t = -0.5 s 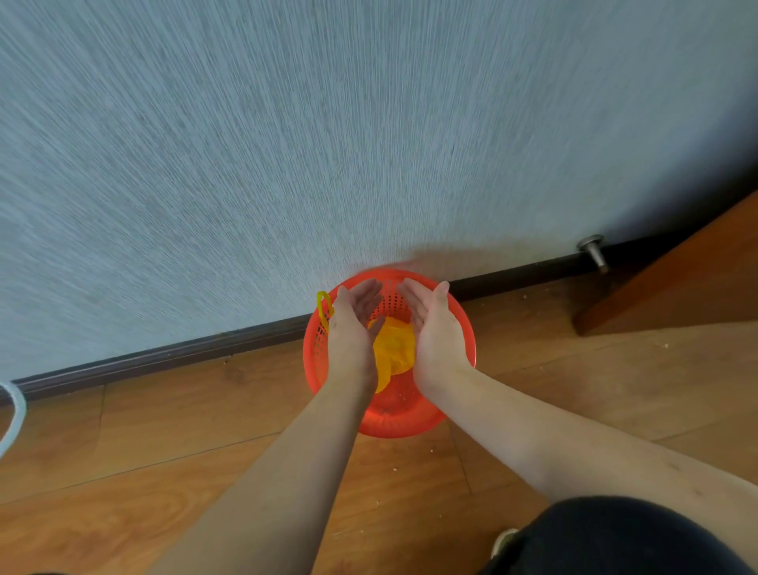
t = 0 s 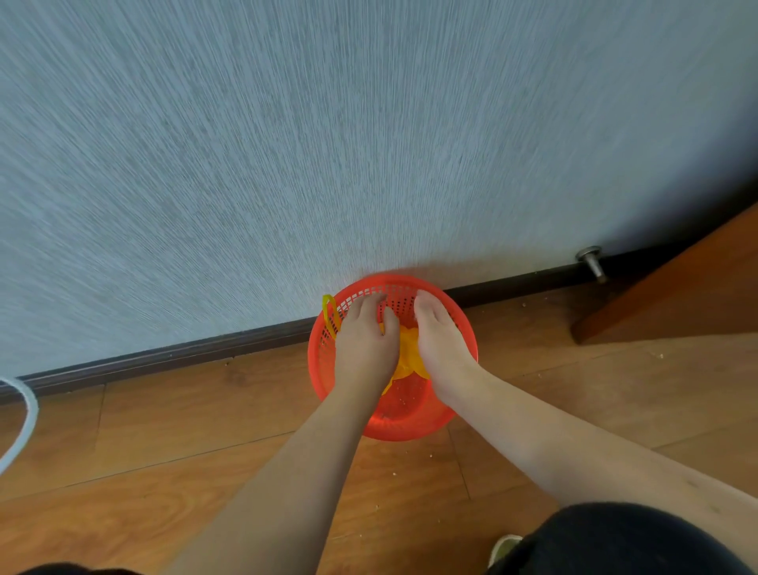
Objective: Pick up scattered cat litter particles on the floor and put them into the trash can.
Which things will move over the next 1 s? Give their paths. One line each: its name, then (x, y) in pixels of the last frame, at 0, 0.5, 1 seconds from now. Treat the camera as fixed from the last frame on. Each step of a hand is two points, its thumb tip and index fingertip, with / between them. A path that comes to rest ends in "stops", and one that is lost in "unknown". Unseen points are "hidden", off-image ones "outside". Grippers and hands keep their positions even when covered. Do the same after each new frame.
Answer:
left hand: (384, 312)/(384, 293) (398, 328)/(383, 289) (395, 350)/(378, 300)

